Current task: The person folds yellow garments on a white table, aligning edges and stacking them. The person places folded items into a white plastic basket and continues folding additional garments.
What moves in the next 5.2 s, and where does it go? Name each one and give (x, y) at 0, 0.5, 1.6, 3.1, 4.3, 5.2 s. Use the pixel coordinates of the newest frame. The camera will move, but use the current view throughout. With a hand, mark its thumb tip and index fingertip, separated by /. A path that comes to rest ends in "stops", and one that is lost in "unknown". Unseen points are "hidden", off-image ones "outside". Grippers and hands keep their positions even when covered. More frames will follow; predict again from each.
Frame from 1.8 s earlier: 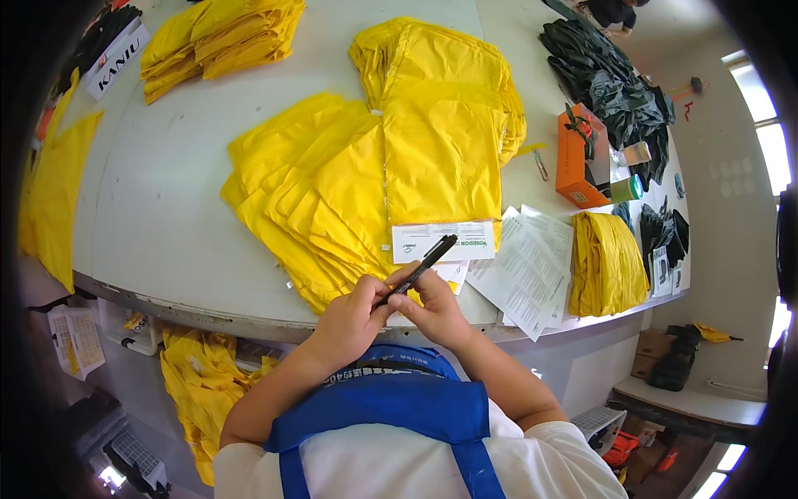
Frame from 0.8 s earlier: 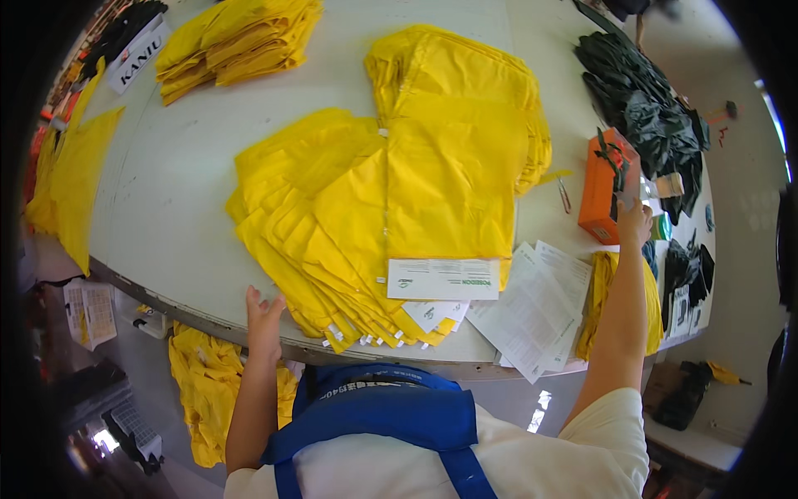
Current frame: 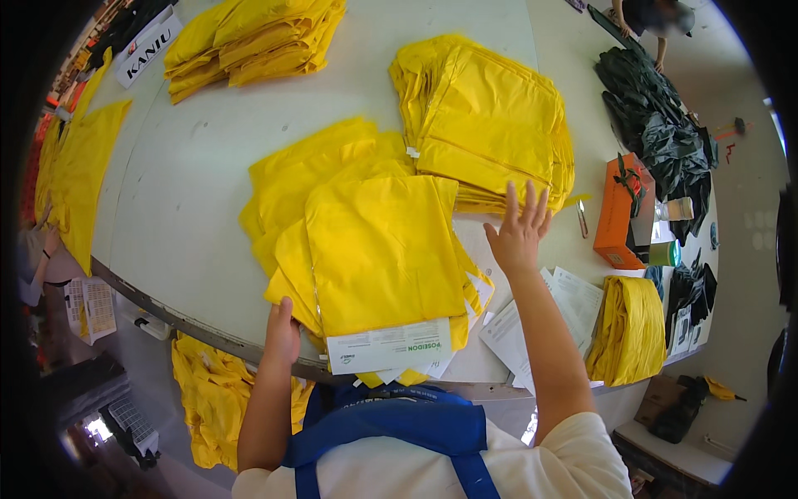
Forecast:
fanned pile of yellow pouches with paper inserts: (362, 249) (363, 239) (443, 161) (495, 165) stops
thick stack of flat yellow pouches: (484, 122) (491, 94) hidden (493, 66) stops
stack of folded yellow garments: (279, 37) (279, 37) (279, 37) (275, 68) (261, 181) (261, 181)
folded yellow garment: hidden hidden hidden (275, 43) (296, 280) (308, 290)
left hand: (292, 299)/(293, 282) (312, 289)/(295, 267) (375, 194)/(370, 152) (252, 136)/(238, 123) (264, 330)/(262, 305) (267, 319)/(277, 284)
right hand: (488, 225)/(509, 186) (521, 151)/(511, 123) (527, 219)/(530, 192) (311, 107)/(324, 99) (349, 327)/(362, 294) (368, 316)/(371, 277)

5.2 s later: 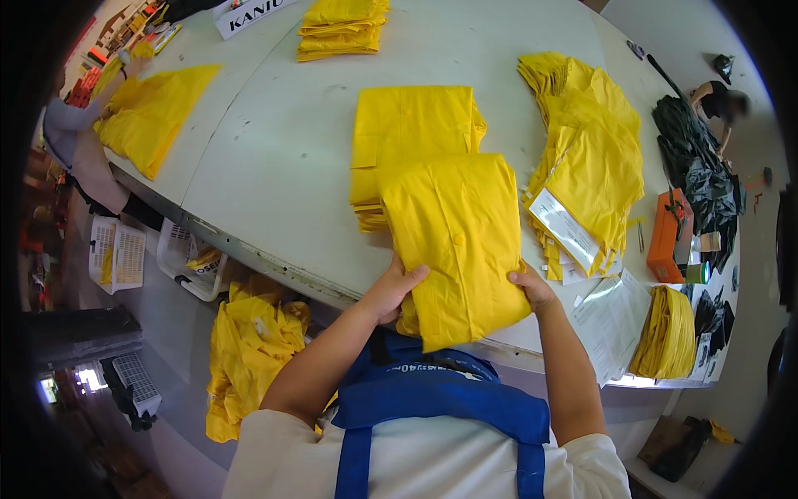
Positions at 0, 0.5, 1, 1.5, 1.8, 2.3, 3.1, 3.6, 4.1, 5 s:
folded yellow garment: (455, 249) (520, 297) (502, 297) (582, 319) (612, 336) (571, 311) (535, 360) (539, 356) (529, 358) (551, 356)
yellow POSEIDON zip pouch: hidden hidden hidden hidden (578, 202) (507, 257) (525, 255) (540, 274) (515, 269) (599, 275)
few flat yellow pouches with paper inserts: hidden hidden hidden hidden (599, 214) (540, 274) (553, 286) (565, 296) stops
left hand: (427, 266)/(422, 242) (507, 319)/(499, 311) (510, 333)/(516, 334) (540, 209)/(525, 194) (536, 240)/(526, 231) (463, 307)/(450, 313) (498, 307)/(510, 302) (502, 338)/(508, 333) (547, 326)/(546, 313) (522, 328)/(538, 300)
right hand: (509, 276)/(497, 251) (550, 317)/(551, 292) (492, 362)/(538, 317) (564, 359)/(592, 337) (594, 373)/(615, 350) (563, 339)/(574, 321) (558, 403)/(576, 364) (538, 388)/(563, 362) (524, 379)/(557, 340) (574, 343)/(580, 324)

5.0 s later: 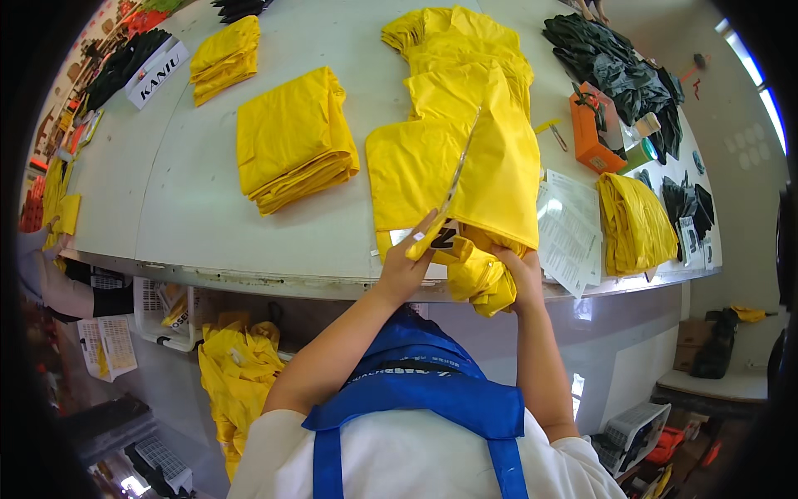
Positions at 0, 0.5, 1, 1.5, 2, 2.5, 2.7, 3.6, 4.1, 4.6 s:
folded yellow garment: (481, 272) (488, 262) (497, 266) (452, 266) (443, 270) (433, 283) (429, 279) (402, 271) (405, 226) (432, 225)
yellow POSEIDON zip pouch: (493, 168) (504, 172) (502, 181) (450, 198) (433, 192) (430, 201) (431, 199) (452, 197) (455, 254) (455, 251)
left hand: (433, 252)/(436, 216) (441, 239)/(455, 219) (446, 289)/(455, 263) (440, 254)/(435, 238) (440, 280)/(416, 258) (417, 273)/(405, 267) (411, 268)/(411, 263) (389, 257)/(398, 232) (416, 228)/(398, 218) (438, 250)/(412, 236)
right hand: (498, 248)/(501, 229) (509, 237)/(505, 220) (504, 237)/(504, 222) (463, 226)/(464, 203) (439, 233)/(439, 205) (425, 247)/(430, 215) (417, 246)/(421, 214) (425, 268)/(422, 229) (436, 227)/(441, 196) (450, 227)/(446, 197)

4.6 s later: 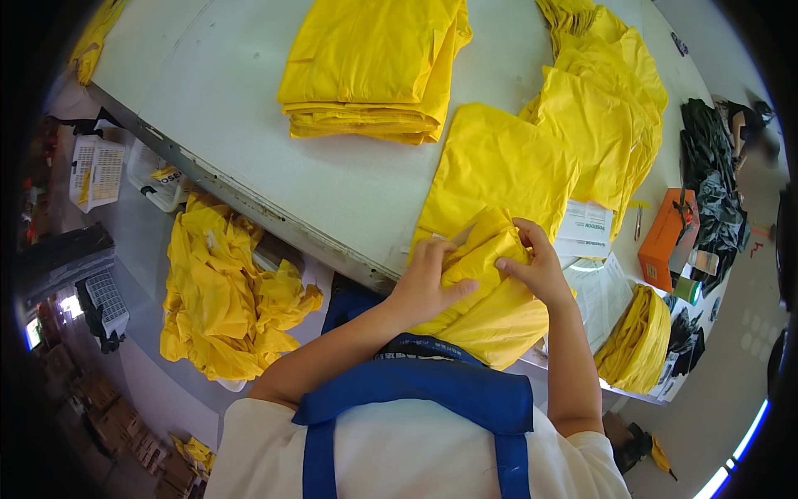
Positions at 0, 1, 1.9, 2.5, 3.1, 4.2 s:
folded yellow garment: (480, 249) (492, 255) (495, 269) (494, 268) hidden hidden
yellow POSEIDON zip pouch: (486, 293) (498, 299) (498, 306) (500, 301) (504, 299) (512, 276)
left hand: (471, 286)/(452, 246) (483, 289)/(462, 251) (471, 275)/(479, 275) (474, 254)/(472, 240) (491, 242)/(493, 238) (439, 279)/(437, 262)
right hand: (497, 265)/(511, 225) (504, 272)/(507, 233) (522, 287)/(519, 250) (532, 254)/(529, 235) (498, 228)/(520, 212) (445, 284)/(457, 254)

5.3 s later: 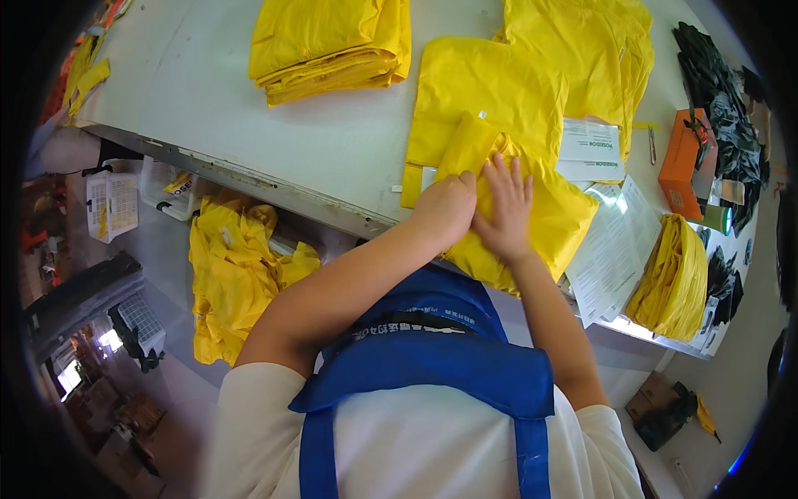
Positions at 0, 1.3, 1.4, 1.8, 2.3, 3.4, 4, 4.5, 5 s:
yellow POSEIDON zip pouch: (517, 206) (499, 205) (500, 205) (498, 211) (492, 233) (503, 223) (477, 244) (300, 324) (345, 312)
left hand: (468, 204)/(462, 191) (442, 254)/(432, 250) (438, 256)/(429, 253) (428, 224)/(423, 223) (466, 181)/(471, 178) (487, 213)/(462, 168) (388, 256)/(405, 176) (265, 360)/(278, 342) (312, 330)/(325, 320)
right hand: (472, 209)/(489, 169) (470, 204)/(469, 200) (472, 190)/(472, 187) (496, 153)/(505, 142) (497, 188)/(505, 160) (529, 168)/(527, 164) (624, 263)/(641, 224) (349, 255)/(359, 231) (312, 179)/(323, 171)

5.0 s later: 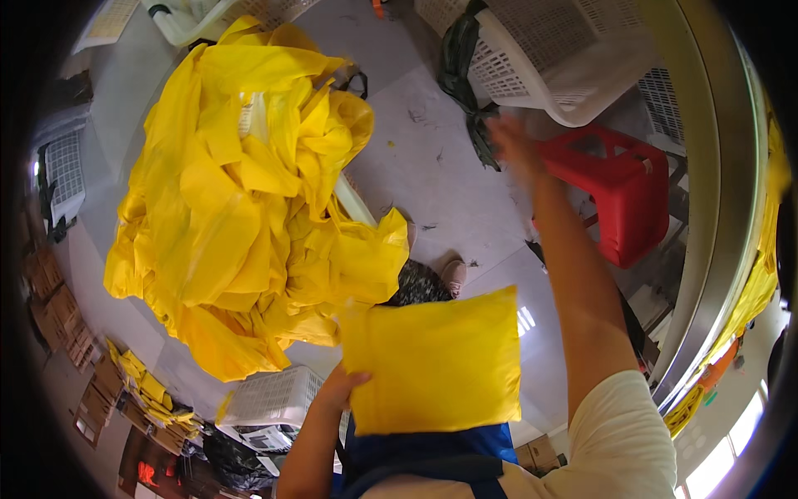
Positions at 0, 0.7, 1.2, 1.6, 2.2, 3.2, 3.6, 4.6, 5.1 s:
yellow POSEIDON zip pouch: (434, 364) (422, 274) (413, 269) (413, 280) (391, 333) (476, 383) (500, 308) (506, 332) (506, 332)
white plastic basket with dark green strap: (549, 50) (549, 50) (563, 57) (528, 100) (506, 186) (489, 323) (489, 323) (472, 335) (513, 348)
red plastic stool: (611, 190) (618, 187) (635, 275) stops
left hand: (369, 376)/(375, 349) (410, 282)/(386, 230) (408, 276)/(382, 230) (398, 283)/(386, 240) (369, 336)/(380, 302) (445, 411)/(473, 392) (458, 385)/(490, 375) (483, 282)/(505, 266) (476, 357)/(499, 343)
right hand: (489, 131)/(496, 127) (627, 217)/(650, 207) (546, 112)/(549, 101) (562, 227)/(561, 213) (525, 316)/(536, 319) (444, 403)/(458, 379) (484, 359)/(494, 347) (352, 396)/(348, 390) (424, 389)/(419, 383)

